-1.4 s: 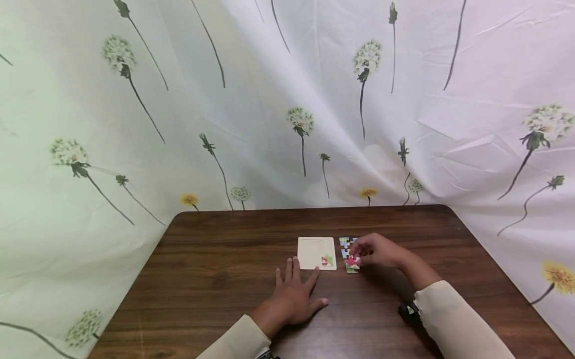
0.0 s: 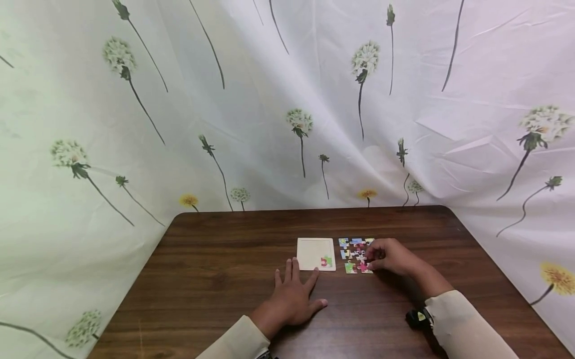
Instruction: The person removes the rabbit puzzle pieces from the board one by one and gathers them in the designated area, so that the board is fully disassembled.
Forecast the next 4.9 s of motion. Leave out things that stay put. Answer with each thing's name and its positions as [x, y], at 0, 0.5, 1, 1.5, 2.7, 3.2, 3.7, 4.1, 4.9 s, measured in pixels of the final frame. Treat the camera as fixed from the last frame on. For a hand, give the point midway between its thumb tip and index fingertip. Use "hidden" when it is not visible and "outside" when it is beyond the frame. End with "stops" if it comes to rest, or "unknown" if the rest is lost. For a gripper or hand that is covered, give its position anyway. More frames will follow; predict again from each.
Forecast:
right hand: [355, 262] [354, 268] [352, 261] [338, 254] [312, 259] [312, 263] [313, 264] [312, 262] [319, 258]

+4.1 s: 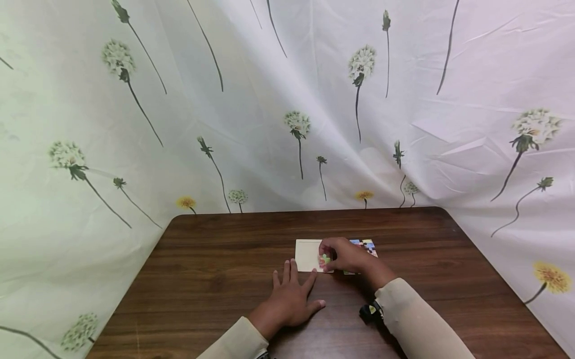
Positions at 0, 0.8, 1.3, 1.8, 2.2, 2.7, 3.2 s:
green and red corner puzzle piece: [324, 261] [333, 260] [351, 258] [369, 259] [378, 266] [377, 266] hidden
right hand: [310, 263] [317, 259] [339, 257] [358, 259] [365, 262] [365, 264] unknown

